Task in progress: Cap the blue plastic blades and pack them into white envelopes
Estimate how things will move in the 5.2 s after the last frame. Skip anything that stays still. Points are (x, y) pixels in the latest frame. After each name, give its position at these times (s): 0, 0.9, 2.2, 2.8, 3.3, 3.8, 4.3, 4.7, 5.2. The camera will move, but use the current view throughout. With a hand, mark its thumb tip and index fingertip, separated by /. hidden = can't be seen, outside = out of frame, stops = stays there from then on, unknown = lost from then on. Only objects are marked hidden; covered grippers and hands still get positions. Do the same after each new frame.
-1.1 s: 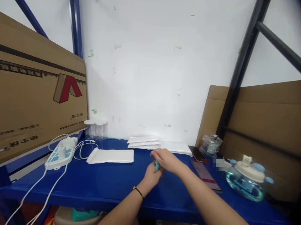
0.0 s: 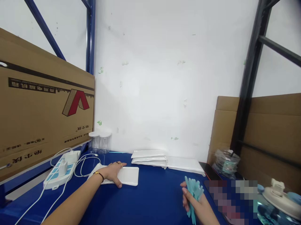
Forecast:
white padded envelope: hidden (153, 164) (165, 173) (164, 174) (159, 178) (160, 181) (183, 153) (183, 160) (183, 160)
white padded envelope: (149, 154) (149, 154) (149, 154) (149, 154) (149, 154) (149, 154) (149, 154) (147, 149) (149, 160)
bunch of blue plastic blades: (193, 197) (185, 160) (179, 142) hidden hidden hidden hidden hidden hidden
right hand: (183, 187)/(181, 186) (176, 163)/(182, 169) (174, 132)/(168, 139) (163, 145)/(164, 142) (167, 170)/(162, 156) (176, 151)/(174, 155) (194, 148)/(193, 150) (168, 155)/(164, 148) (170, 172)/(162, 166)

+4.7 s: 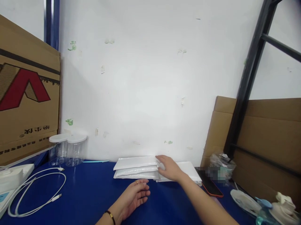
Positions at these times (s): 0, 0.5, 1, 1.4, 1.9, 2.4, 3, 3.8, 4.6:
white padded envelope: (136, 162) (141, 184) (163, 195) (152, 188) (134, 175) (81, 205) (92, 187) stops
bunch of blue plastic blades: hidden hidden hidden (171, 209) (161, 210) (166, 222) (177, 218) stops
left hand: (147, 182)/(147, 181) (130, 168)/(128, 165) (140, 167)/(132, 157) (133, 157)/(127, 147) (134, 146)/(125, 129) (121, 193)/(123, 169) (144, 190)/(142, 192) (142, 197)/(140, 196) (153, 197)/(150, 195)
right hand: (162, 167)/(157, 157) (167, 196)/(156, 187) outside/(164, 184) (164, 215)/(159, 192) (164, 217)/(158, 194) (169, 214)/(162, 190) (167, 188)/(165, 189) (165, 188)/(165, 191) (164, 201)/(165, 198)

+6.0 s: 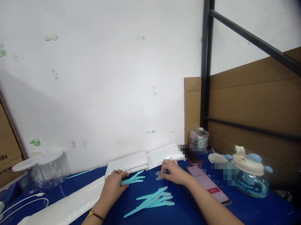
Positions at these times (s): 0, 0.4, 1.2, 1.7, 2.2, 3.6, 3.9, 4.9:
left hand: (126, 184)/(129, 177) (140, 191)/(140, 194) (139, 190)/(138, 192) (136, 194)/(135, 193) (127, 183)/(128, 181) (142, 195)/(141, 197) (134, 182)/(133, 185) (135, 181)/(136, 181)
right hand: (162, 178)/(163, 177) (160, 190)/(161, 186) (161, 190)/(163, 187) (156, 196)/(157, 190) (162, 174)/(162, 172) (166, 190)/(165, 189) (167, 170)/(166, 171) (164, 171)/(165, 172)

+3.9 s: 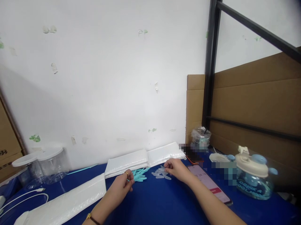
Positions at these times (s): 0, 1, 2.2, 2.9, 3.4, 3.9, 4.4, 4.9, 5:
blue plastic blade: hidden (138, 179) (144, 192) (147, 211) stops
blue plastic blade: hidden hidden hidden hidden (140, 179) (142, 181) (143, 182) (143, 190) (145, 194)
clear plastic blade cap: hidden (164, 170) (154, 191) (161, 214) stops
clear plastic blade cap: hidden hidden hidden hidden (159, 168) (157, 174) (154, 177) (155, 187) (157, 190)
left hand: (133, 180)/(133, 183) (135, 179)/(135, 179) (139, 191)/(143, 192) (127, 186)/(127, 185) (132, 181)/(133, 185) (133, 182)/(133, 187) (133, 183)/(134, 187) (134, 193)/(138, 196) (136, 195)/(138, 198)
right hand: (167, 169)/(166, 170) (165, 170)/(165, 171) (155, 191)/(158, 194) (161, 179)/(161, 182) (160, 167)/(158, 166) (157, 170)/(157, 174) (155, 173)/(157, 177) (155, 184)/(158, 188) (156, 188)/(159, 191)

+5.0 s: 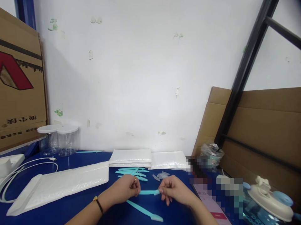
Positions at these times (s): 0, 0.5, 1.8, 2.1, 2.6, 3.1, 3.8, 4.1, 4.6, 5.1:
blue plastic blade: hidden hidden (147, 191) (144, 207) stops
blue plastic blade: hidden hidden hidden hidden (137, 175) (143, 177) (148, 183) (149, 188) stops
blue plastic blade: hidden hidden hidden hidden hidden hidden hidden (134, 176) (136, 178) (142, 179)
clear plastic blade cap: (157, 193) (158, 200) stops
clear plastic blade cap: hidden (156, 180) (155, 190) (159, 210) stops
clear plastic blade cap: hidden hidden hidden hidden hidden (162, 174) (157, 183) (162, 189) stops
clear plastic blade cap: hidden hidden hidden hidden hidden hidden hidden hidden (164, 176) (156, 179)
left hand: (138, 191)/(139, 194) (129, 175)/(128, 178) (142, 190)/(142, 191) (132, 178)/(134, 176) (135, 172)/(133, 178) (140, 174)/(136, 181) (143, 180)/(141, 186) (132, 176)/(134, 175) (133, 177)/(133, 178) (139, 179)/(138, 181)
right hand: (159, 190)/(160, 194) (161, 181)/(159, 183) (156, 192)/(156, 191) (170, 177)/(168, 178) (167, 183)/(164, 181) (163, 176)/(162, 174) (157, 186)/(157, 182) (168, 182)/(165, 180) (165, 180)/(164, 180) (160, 180)/(160, 180)

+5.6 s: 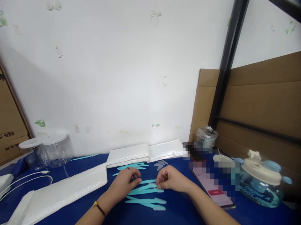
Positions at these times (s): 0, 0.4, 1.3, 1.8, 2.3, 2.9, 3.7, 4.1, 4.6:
blue plastic blade: hidden (133, 171) (140, 169) (142, 173) (144, 180) (138, 199) stops
blue plastic blade: hidden hidden hidden hidden hidden (134, 175) (139, 174) (144, 185) (147, 183)
clear plastic blade cap: hidden hidden (157, 165) (154, 168) (150, 178) (153, 196) stops
clear plastic blade cap: hidden hidden hidden hidden hidden (156, 169) (151, 171) (154, 182) (159, 178)
left hand: (139, 179)/(139, 178) (127, 173)/(127, 174) (137, 172)/(135, 174) (140, 175)/(136, 177) (141, 181)/(138, 183) (130, 175)/(133, 173) (135, 174)/(134, 177) (140, 180)/(139, 173) (141, 184)/(140, 168)
right hand: (157, 187)/(157, 185) (163, 170)/(160, 170) (160, 166)/(159, 167) (160, 170)/(156, 172) (154, 180)/(150, 183) (160, 169)/(157, 169) (154, 169)/(153, 172) (156, 175)/(153, 177) (163, 168)/(157, 164)

